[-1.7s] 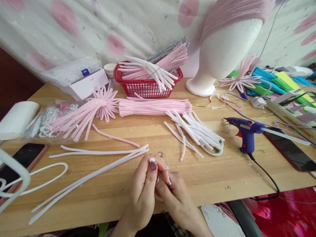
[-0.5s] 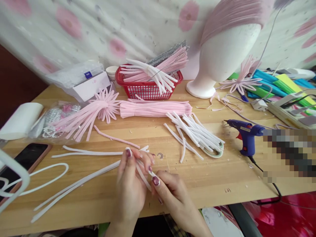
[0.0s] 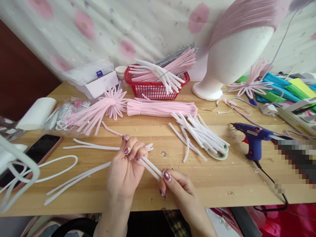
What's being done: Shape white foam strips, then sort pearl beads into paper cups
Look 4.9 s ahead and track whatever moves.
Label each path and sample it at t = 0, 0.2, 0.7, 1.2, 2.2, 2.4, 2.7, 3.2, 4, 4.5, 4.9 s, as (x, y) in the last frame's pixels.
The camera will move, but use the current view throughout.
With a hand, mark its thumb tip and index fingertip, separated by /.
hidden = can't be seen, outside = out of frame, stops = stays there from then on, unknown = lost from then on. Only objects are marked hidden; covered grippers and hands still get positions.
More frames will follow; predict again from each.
white fuzzy strip: (151, 168) (154, 169) (154, 176) (152, 176) (150, 175) (149, 173) (149, 172) (153, 177) (157, 171) (194, 156) (208, 140)
left hand: (126, 140)/(125, 140) (128, 137)/(130, 140) (137, 139)/(140, 144) (136, 139)/(139, 147) (130, 138)/(135, 151) (129, 138)/(135, 150) (130, 137)/(135, 150) (136, 140)/(141, 150) (155, 151)/(162, 163) (104, 146)/(110, 154) (125, 158)/(126, 157)
right hand: (164, 172)/(163, 196) (166, 175)/(160, 191) (172, 178)/(167, 193) (169, 182)/(167, 198) (168, 186)/(172, 189) (167, 187)/(171, 190) (164, 187)/(170, 191) (167, 192)/(173, 191) (170, 185)/(184, 184) (204, 174)/(215, 180) (217, 151)/(215, 153)

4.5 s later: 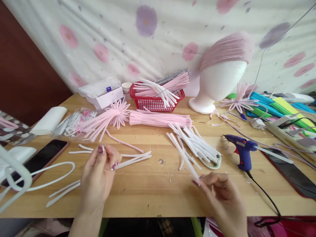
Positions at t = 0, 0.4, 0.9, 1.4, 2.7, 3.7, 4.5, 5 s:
white fuzzy strip: (187, 161) (199, 148) (198, 146) hidden hidden hidden hidden hidden
white fuzzy strip: (122, 155) (122, 155) (122, 155) (118, 160) (155, 190) (156, 190) (168, 198) (159, 185)
left hand: (111, 148)/(115, 155) (125, 163)/(126, 163) (120, 157)/(122, 159) (132, 163)/(141, 162) (149, 162)/(157, 163) (153, 169)/(169, 170) (159, 174)/(176, 178) (156, 166)/(163, 185)
right hand: (197, 180)/(207, 186) (209, 159)/(208, 161) (193, 173)/(190, 188) (145, 167)/(142, 161) (163, 173)/(161, 183) (156, 176)/(156, 188) (160, 180)/(160, 193) (157, 173)/(158, 187)

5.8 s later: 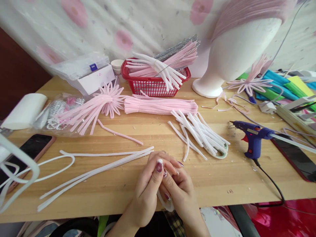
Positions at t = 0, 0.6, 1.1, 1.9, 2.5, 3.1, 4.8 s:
white fuzzy strip: (166, 205) (159, 181) (144, 173) (141, 178) (138, 174) (138, 175) (210, 138)
left hand: (159, 162)/(175, 177) (143, 148)/(150, 163) (117, 142)/(112, 149) (121, 140)/(116, 149) (119, 140)/(112, 150) (117, 140)/(110, 149) (116, 165)/(118, 159)
right hand: (161, 169)/(155, 176) (166, 173)/(164, 189) (158, 181)/(155, 199) (148, 181)/(147, 207) (146, 183)/(157, 206) (146, 185)/(153, 206) (216, 141)/(222, 169)

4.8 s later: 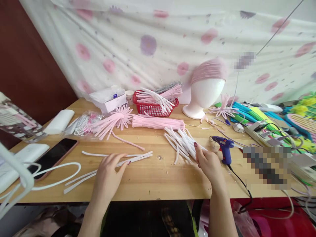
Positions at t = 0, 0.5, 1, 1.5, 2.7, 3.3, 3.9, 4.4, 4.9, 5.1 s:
white fuzzy strip: (95, 174) (98, 176) (117, 158) (149, 160) (157, 179) (158, 178) (155, 170) (147, 162) (148, 160) (150, 159)
left hand: (126, 160)/(126, 157) (125, 160)/(130, 160) (129, 157)/(132, 158) (143, 165)/(144, 166) (154, 155)/(160, 157) (153, 156)/(160, 163) (151, 152)/(158, 165) (133, 145)/(136, 148) (129, 143)/(129, 144) (132, 139)/(133, 142)

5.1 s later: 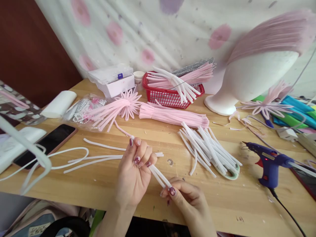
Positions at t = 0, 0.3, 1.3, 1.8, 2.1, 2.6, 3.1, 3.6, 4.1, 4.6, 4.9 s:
white fuzzy strip: (159, 176) (158, 177) (160, 186) (164, 191) (165, 189) (164, 168) (217, 140) hidden hidden hidden hidden
white fuzzy strip: (112, 158) (112, 158) (112, 158) (112, 158) (112, 158) (112, 158) (112, 158) (112, 158) (129, 170) (171, 173) (172, 194)
left hand: (135, 139)/(136, 145) (140, 139)/(142, 151) (154, 142)/(158, 155) (158, 144)/(163, 157) (162, 145)/(163, 156) (163, 150)/(170, 159) (125, 155)/(125, 152) (136, 160)/(137, 160) (152, 176)/(162, 179) (121, 164)/(118, 163) (128, 148)/(130, 157)

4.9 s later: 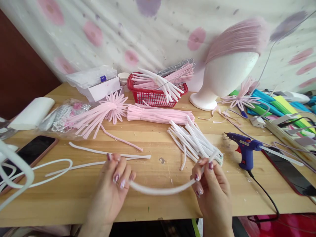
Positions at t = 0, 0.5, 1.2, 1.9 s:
white fuzzy strip: (162, 192) (161, 230) (168, 226) (155, 215)
left hand: (116, 153)/(120, 162) (155, 169)/(158, 171) (158, 173)/(166, 174) (143, 160)/(151, 175)
right hand: (204, 162)/(197, 166) (158, 182)/(151, 196) (158, 180)/(151, 194) (154, 180)/(156, 205)

